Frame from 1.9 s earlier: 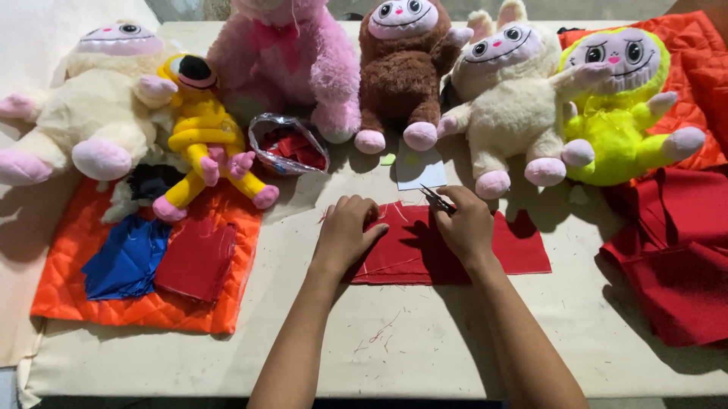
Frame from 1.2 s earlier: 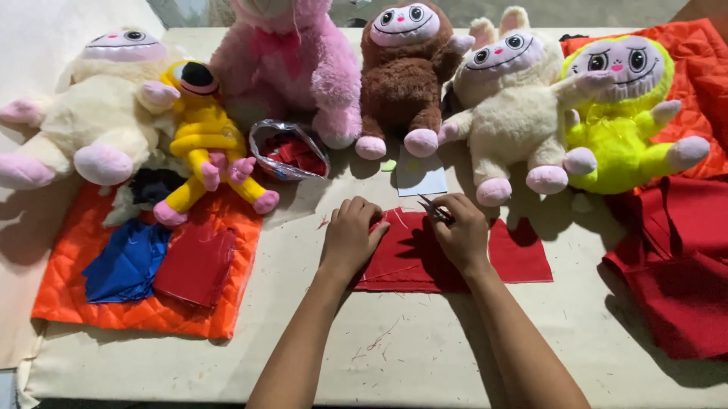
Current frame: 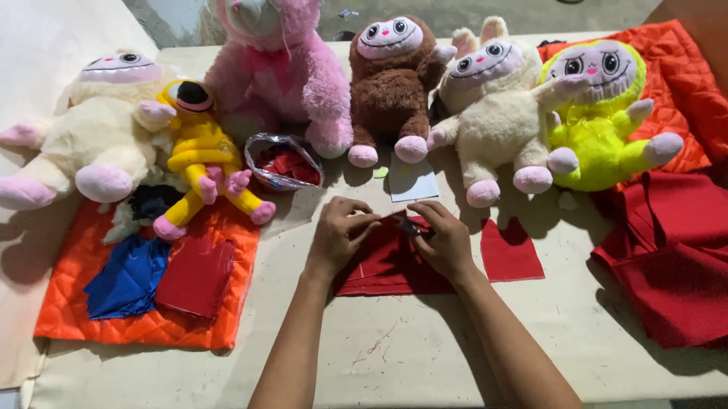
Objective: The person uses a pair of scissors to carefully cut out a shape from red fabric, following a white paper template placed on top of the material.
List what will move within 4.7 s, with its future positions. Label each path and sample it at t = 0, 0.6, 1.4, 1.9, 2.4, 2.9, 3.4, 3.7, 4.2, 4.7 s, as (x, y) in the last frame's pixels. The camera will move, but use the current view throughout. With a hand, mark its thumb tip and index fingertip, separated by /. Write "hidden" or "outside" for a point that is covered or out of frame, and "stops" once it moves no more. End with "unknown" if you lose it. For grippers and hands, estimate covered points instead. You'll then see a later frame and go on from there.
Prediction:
black thread snips: (409, 227) (428, 212) (437, 211) (432, 215) (429, 212) (421, 210) (407, 226) stops
red fabric piece with chalk outline: (384, 248) (384, 250) (387, 220) (387, 252) (390, 242) (383, 227) stops
left hand: (382, 221)/(378, 220) (383, 228)/(382, 224) (301, 202)/(372, 196) (311, 208)/(391, 220) (395, 235)/(393, 213) (380, 217)/(369, 200) (380, 218)/(369, 199) (379, 215)/(370, 199) (391, 220)/(373, 199) (388, 216)/(370, 196)
right hand: (413, 232)/(406, 207) (409, 218)/(417, 227) (411, 209)/(419, 223) (406, 222)/(413, 229) (408, 221)/(415, 232) (425, 209)/(411, 227) (413, 220)/(408, 248) (410, 222)/(403, 244) stops

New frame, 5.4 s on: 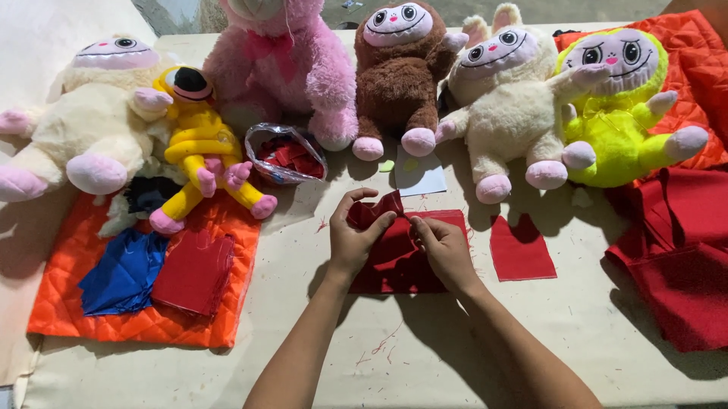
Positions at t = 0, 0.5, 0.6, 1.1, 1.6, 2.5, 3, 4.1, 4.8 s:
red fabric piece with chalk outline: (382, 222) (385, 223) (386, 223) (389, 225) (391, 226) (392, 226) (391, 227) (394, 229) (397, 230)
left hand: (396, 214)/(376, 193) (402, 217)/(384, 195) (400, 217)/(382, 195) (403, 216)/(383, 196) (399, 212)/(390, 203) (395, 212)/(389, 200) (398, 214)/(391, 201) (405, 217)/(395, 200) (410, 221)/(400, 202)

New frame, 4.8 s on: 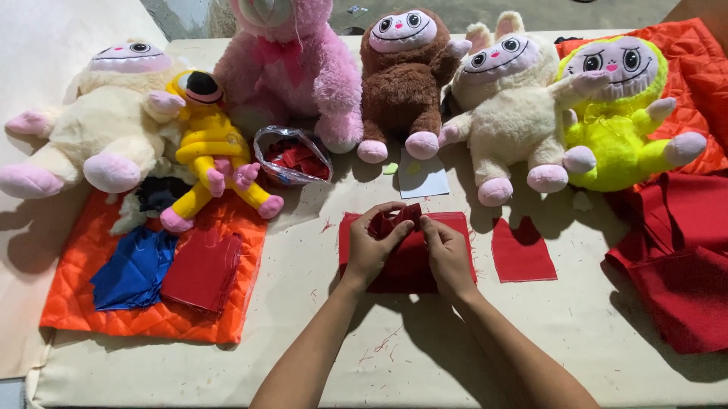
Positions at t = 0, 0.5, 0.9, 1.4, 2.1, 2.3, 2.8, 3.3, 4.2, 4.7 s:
black thread snips: (421, 223) (423, 220) (425, 215) (449, 207) (445, 212) (442, 214) (420, 232) (439, 233) (440, 208) (431, 221)
red fabric piece with chalk outline: (400, 231) (402, 233) (404, 237) (393, 246) (394, 267) (394, 267) (394, 267) (404, 268) (408, 234) (405, 252)
left hand: (413, 222)/(403, 203) (415, 224)/(405, 203) (418, 228)/(408, 205) (402, 228)/(401, 212) (392, 219)/(379, 196) (344, 186)/(330, 166) (378, 211)/(370, 203) (404, 245)/(398, 242) (381, 214)/(385, 195) (396, 223)/(396, 239)
right hand: (427, 220)/(413, 239) (428, 218)/(414, 238) (434, 213)/(426, 240) (439, 205)/(437, 210) (436, 212)/(433, 213) (436, 213)/(432, 213) (420, 243)/(420, 228) (433, 238)/(426, 229) (419, 227)/(425, 233) (411, 237)/(422, 241)

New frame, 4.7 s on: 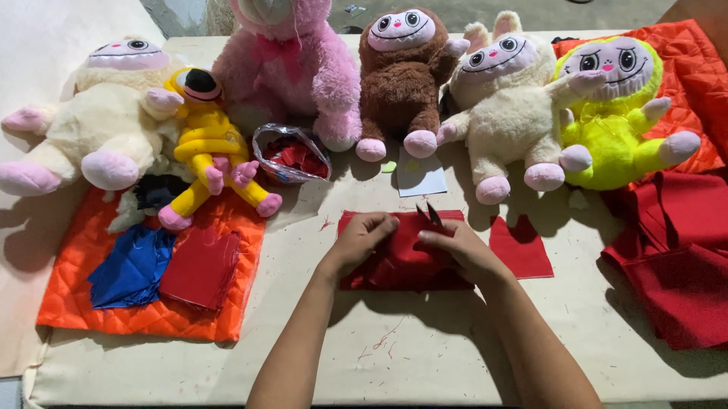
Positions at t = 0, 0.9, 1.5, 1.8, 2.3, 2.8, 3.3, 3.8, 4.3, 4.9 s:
black thread snips: (430, 219) (458, 210) (443, 204) (411, 223) stops
red fabric piece with chalk outline: (404, 250) (391, 217) (370, 191) (364, 189) (362, 191) (371, 193) stops
left hand: (395, 220)/(395, 237) (385, 210)/(393, 213) (349, 192)/(367, 178) (391, 213)/(380, 189) (395, 219)/(380, 198) (401, 225)/(391, 210) (400, 224)/(392, 204) (401, 225)/(391, 206) (397, 227)/(389, 205) (395, 232)/(388, 207)
right hand: (409, 234)/(421, 238) (443, 214)/(417, 209) (438, 203)/(425, 209) (421, 217)/(406, 238) (418, 223)/(406, 247) stops

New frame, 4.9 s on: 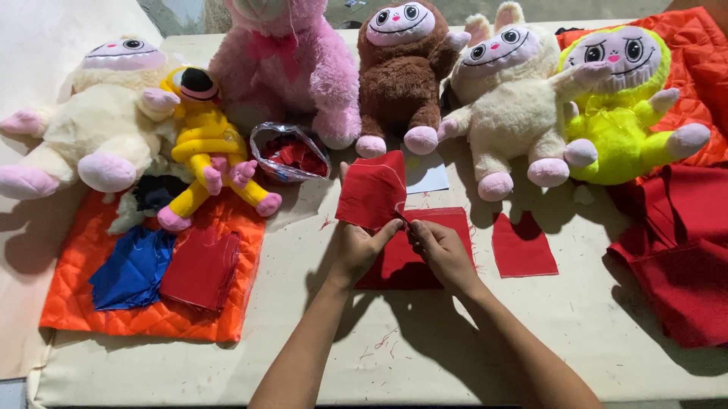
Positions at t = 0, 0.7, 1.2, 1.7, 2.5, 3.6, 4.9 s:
black thread snips: (406, 224) (461, 202) (472, 204) (447, 213) (413, 226) (412, 229) (410, 233)
red fabric piece with chalk outline: (372, 190) (408, 211) (422, 211) (384, 191) (397, 206) (408, 210) (413, 215)
left hand: (395, 230)/(388, 205) (388, 236)/(389, 209) (406, 221)/(399, 189) (376, 205)/(366, 179) (395, 217)/(389, 187) (401, 224)/(394, 190) (401, 229)/(398, 195)
right hand: (417, 222)/(409, 244) (433, 211)/(448, 225) (435, 208)/(452, 223) (419, 224)/(405, 231) (413, 223)/(415, 249) (414, 224)/(416, 255) (418, 228)/(411, 245)

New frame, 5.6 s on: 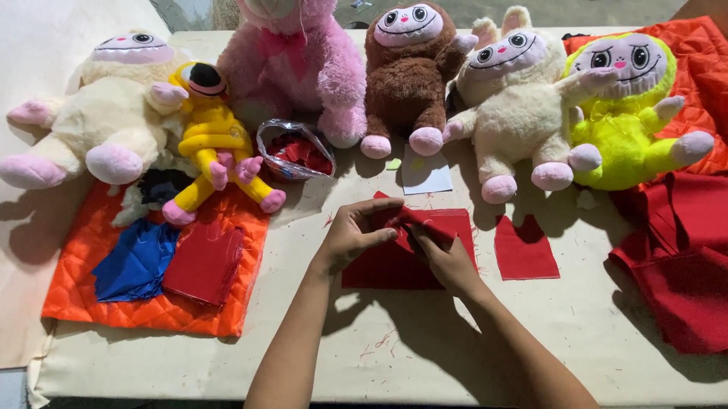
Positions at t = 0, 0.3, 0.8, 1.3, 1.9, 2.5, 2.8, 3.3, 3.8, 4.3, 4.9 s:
black thread snips: (411, 234) (409, 233) (413, 236) (409, 238) (410, 242) (431, 222) (441, 213) (457, 198) (474, 198) (461, 203) (473, 197)
red fabric piece with chalk outline: (415, 220) (415, 221) (417, 220) (426, 228) (434, 232) (435, 234) (415, 226) (417, 212) (431, 213) (424, 209) (407, 222)
left hand: (399, 235)/(402, 201) (396, 236)/(398, 202) (402, 232)/(401, 196) (396, 239)/(401, 204) (395, 249)/(404, 215) (397, 261)/(409, 222) (392, 246)/(394, 200) (406, 243)/(406, 197) (360, 211)/(364, 187) (380, 189)/(374, 164) (397, 206)/(399, 205)
right hand: (403, 223)/(404, 240) (406, 224)/(403, 239) (413, 222)/(407, 230) (405, 230)/(406, 231) (399, 230)/(404, 228) (405, 242)/(406, 244) (420, 245)/(419, 251) (442, 207)/(446, 216) (445, 209)/(463, 217) (433, 223)/(446, 224) (441, 216)/(448, 206)

